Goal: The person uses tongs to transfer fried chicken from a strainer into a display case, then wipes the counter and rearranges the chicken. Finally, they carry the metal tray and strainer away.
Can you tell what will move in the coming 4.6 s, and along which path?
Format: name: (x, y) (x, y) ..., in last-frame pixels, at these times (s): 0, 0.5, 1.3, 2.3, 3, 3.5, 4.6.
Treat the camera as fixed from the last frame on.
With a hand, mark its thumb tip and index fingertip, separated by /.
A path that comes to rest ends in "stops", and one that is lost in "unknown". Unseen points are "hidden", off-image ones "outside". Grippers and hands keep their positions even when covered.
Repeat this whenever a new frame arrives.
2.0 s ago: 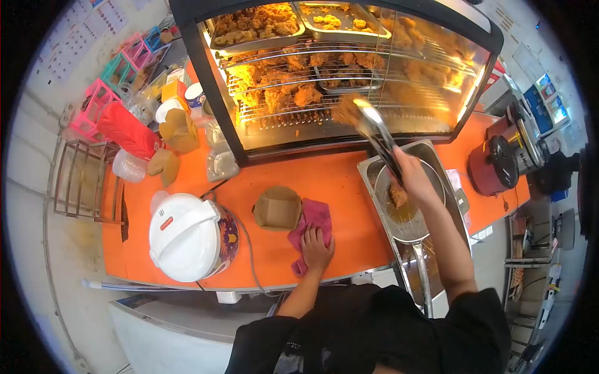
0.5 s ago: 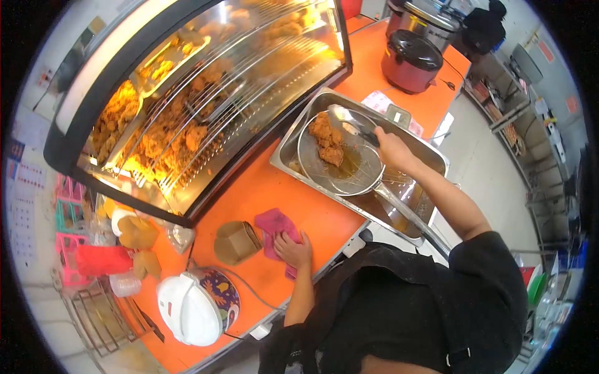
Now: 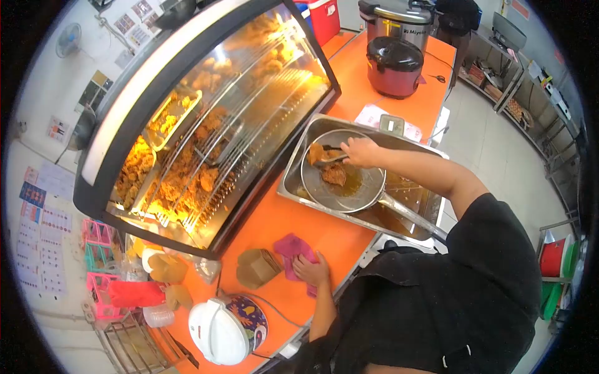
metal tongs with black grips: (335, 154) (314, 152) (201, 146) (206, 152) (294, 146) (358, 184) (362, 174)
fried chicken piece: (318, 153) (290, 141) (195, 144) hidden hidden hidden hidden
fried chicken piece: (334, 175) (334, 175) (334, 175) (334, 175) (334, 175) (334, 175) (339, 156)
right hand: (343, 162)/(347, 147) (335, 160)/(336, 152) (200, 137)/(208, 150) (208, 146)/(215, 159) (308, 164)/(313, 160) (364, 198)/(368, 190) (375, 191)/(374, 193)

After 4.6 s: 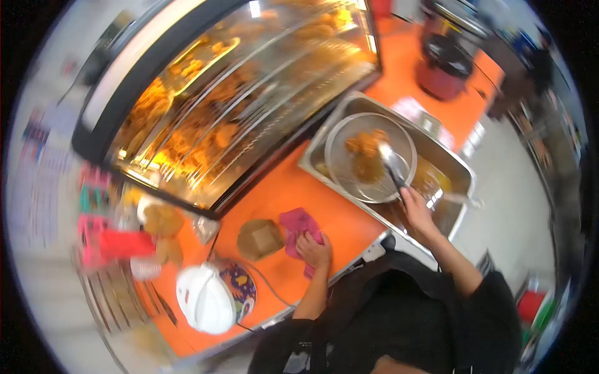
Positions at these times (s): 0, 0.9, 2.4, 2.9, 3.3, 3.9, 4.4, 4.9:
metal tongs with black grips: (393, 168) (201, 176) (375, 158) (372, 154) (374, 157) (221, 121) (220, 108) (271, 146)
fried chicken piece: (373, 142) (188, 179) stops
fried chicken piece: (356, 145) (356, 145) (356, 145) (355, 143) (352, 138) (204, 113) hidden hidden
right hand: (403, 190)/(400, 191) (203, 180)/(215, 179) (379, 179)/(387, 167) (375, 175)/(384, 163) (381, 157)/(378, 173) (225, 128)/(239, 136) (230, 123)/(236, 119) (281, 162)/(284, 150)

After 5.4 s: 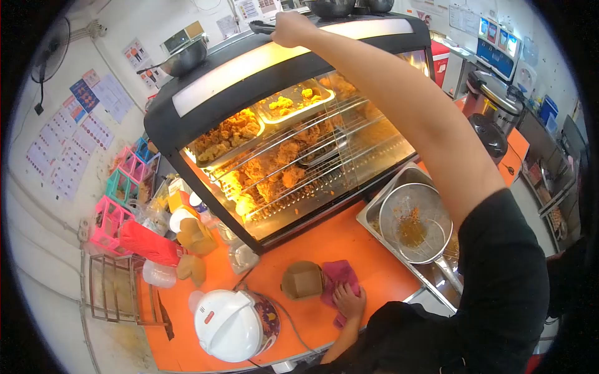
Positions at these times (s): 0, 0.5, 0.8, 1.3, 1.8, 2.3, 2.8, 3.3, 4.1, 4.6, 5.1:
round mesh strainer with long handle: (416, 223) (416, 223) (416, 223) (416, 223) (416, 223) (415, 224) (418, 223) (412, 233) (421, 234) (486, 225) (544, 225)
deep rectangular metal tray: (426, 238) (426, 238) (426, 238) (426, 238) (426, 238) (423, 240) (424, 245) (417, 257) (421, 258) (482, 258) (534, 245)
sliding glass door: (384, 117) (384, 117) (380, 117) (323, 143) (290, 157) (290, 157) (290, 157) (290, 157) (290, 157) (290, 157) hidden
left hand: (359, 286)/(348, 285) (359, 286)/(347, 284) (360, 286)/(348, 285) (361, 285)/(349, 285) (370, 287)/(356, 286) (418, 279)/(410, 276) (419, 279)/(414, 279) (391, 298)/(395, 291) (395, 272)/(394, 268) (474, 268)/(464, 260) (548, 218)/(540, 222)
right hand: (269, 36)/(280, 27) (356, 118)/(369, 109) (400, 100)/(415, 101) (325, 136)/(356, 127) (462, 230)/(464, 220) (505, 307)/(509, 300) (505, 292)/(506, 284) (498, 274)/(494, 272) (470, 243)/(465, 248) (531, 247)/(521, 246) (561, 260)/(557, 263)

